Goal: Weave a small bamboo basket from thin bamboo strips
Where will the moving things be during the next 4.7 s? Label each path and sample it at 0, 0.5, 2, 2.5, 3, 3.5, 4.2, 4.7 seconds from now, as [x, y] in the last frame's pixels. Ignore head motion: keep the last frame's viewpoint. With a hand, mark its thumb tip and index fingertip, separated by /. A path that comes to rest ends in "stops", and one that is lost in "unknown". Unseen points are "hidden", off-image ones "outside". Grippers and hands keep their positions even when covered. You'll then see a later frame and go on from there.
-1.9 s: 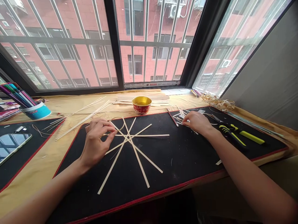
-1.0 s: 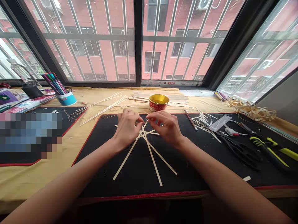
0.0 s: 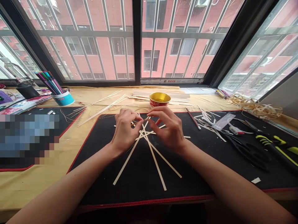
thin bamboo strip ring: [142, 116] [143, 114] [144, 114] [143, 114] [142, 113] [144, 111] [146, 111] [149, 112]
right hand: [149, 120]/[147, 117] [145, 122]/[151, 114] [145, 120]/[153, 119] [145, 120]/[153, 119] [146, 119]/[148, 120] [147, 121]/[149, 120] [147, 120]/[149, 119] [150, 119]/[151, 119]

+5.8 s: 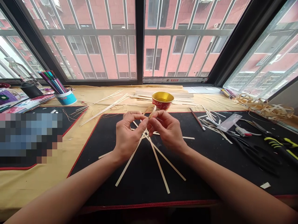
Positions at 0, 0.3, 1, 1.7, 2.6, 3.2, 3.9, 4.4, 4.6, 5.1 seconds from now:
thin bamboo strip ring: [149, 113] [148, 112] [148, 111] [151, 112] [150, 119] [150, 119] [150, 119] [150, 118] [152, 115] [154, 113]
left hand: [148, 120]/[147, 120] [148, 119]/[149, 121] [150, 120]/[151, 124] [151, 120]/[151, 121] [154, 125]/[152, 127] [153, 125]/[151, 127] [153, 125]/[151, 128] [153, 124]/[152, 128] [153, 119]/[150, 124] [153, 119]/[149, 121]
right hand: [149, 119]/[152, 120] [149, 120]/[153, 120] [154, 120]/[153, 122] [156, 120]/[155, 121] [156, 125]/[151, 126] [154, 123]/[153, 127] [152, 124]/[155, 128] [154, 122]/[154, 122] [167, 105]/[166, 108] [149, 123]/[151, 123]

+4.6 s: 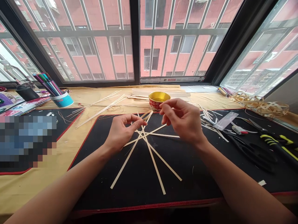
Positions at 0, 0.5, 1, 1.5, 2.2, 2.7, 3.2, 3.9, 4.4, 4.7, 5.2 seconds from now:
thin bamboo strip ring: [146, 116] [148, 114] [147, 112] [145, 111] [144, 110] [146, 111] [144, 113] [150, 113] [148, 113] [146, 114] [145, 118]
left hand: [147, 120]/[145, 125] [147, 120]/[144, 122] [145, 121]/[144, 122] [145, 121]/[145, 123] [142, 121]/[146, 124] [144, 122]/[147, 126] [137, 125]/[146, 124] [146, 121]/[144, 126] [145, 122]/[143, 125] [144, 122]/[143, 124] [144, 125]/[144, 127]
right hand: [160, 106]/[160, 109] [143, 124]/[146, 124] [146, 120]/[145, 120] [146, 122]/[148, 114] [146, 125]/[151, 113] [146, 125]/[151, 119] [144, 129]/[148, 115] [146, 124]/[147, 117] [147, 121]/[150, 118] [153, 119]/[150, 118] [148, 123]/[145, 123]

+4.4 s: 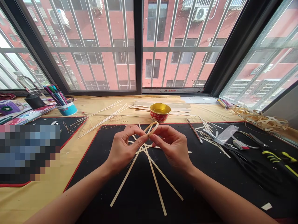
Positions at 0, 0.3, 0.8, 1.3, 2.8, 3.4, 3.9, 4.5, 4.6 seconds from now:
thin bamboo strip ring: [151, 129] [148, 129] [148, 133] [146, 134] [146, 134] [146, 137] [147, 136] [148, 125] [148, 125]
right hand: [150, 137]/[152, 133] [156, 135]/[153, 135] [150, 138]/[148, 138] [149, 140]/[148, 143] [150, 140]/[145, 137] [152, 135]/[150, 134] [154, 133]/[151, 132] [151, 137]/[156, 120] [150, 139]/[155, 120]

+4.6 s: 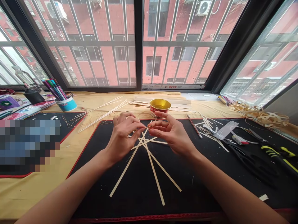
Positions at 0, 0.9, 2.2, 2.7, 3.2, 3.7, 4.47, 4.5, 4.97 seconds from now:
thin bamboo strip ring: [147, 119] [147, 120] [148, 124] [150, 126] [150, 126] [64, 81] [147, 125] [148, 125] [172, 150]
left hand: [144, 128]/[146, 129] [141, 130]/[145, 130] [145, 132]/[146, 134] [146, 134]/[148, 134] [145, 132]/[146, 136] [77, 92]/[77, 93] [143, 132]/[146, 135] [144, 133]/[147, 136] [155, 159]/[161, 158]
right hand: [149, 132]/[154, 115] [147, 133]/[151, 117] [153, 132]/[149, 131] [153, 132]/[151, 134] [151, 134]/[150, 135] [184, 110]/[184, 105] [183, 113]/[182, 108] [185, 112]/[185, 107] [180, 121]/[176, 119]

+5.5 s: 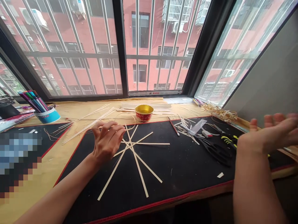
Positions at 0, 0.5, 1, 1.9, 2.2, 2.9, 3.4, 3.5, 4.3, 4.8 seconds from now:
thin bamboo strip ring: [127, 123] [126, 122] [125, 122] [125, 123] [129, 124] [126, 123] [129, 126] [129, 126] [130, 127] [134, 131]
left hand: [123, 131]/[127, 130] [124, 131]/[128, 132] [123, 130]/[127, 131] [122, 130]/[124, 133] [126, 132]/[127, 134] [126, 131]/[126, 130] [129, 133]/[128, 133] [129, 134]/[128, 133] [129, 134]/[129, 133] [133, 137]/[128, 136]
right hand: outside/[283, 106] [206, 145]/[206, 138] [205, 135]/[201, 133] [180, 124]/[183, 125] [188, 99]/[192, 100] [135, 129]/[133, 130] [132, 132]/[131, 133] [132, 133]/[131, 132] [133, 132]/[135, 134] [133, 134]/[134, 134]

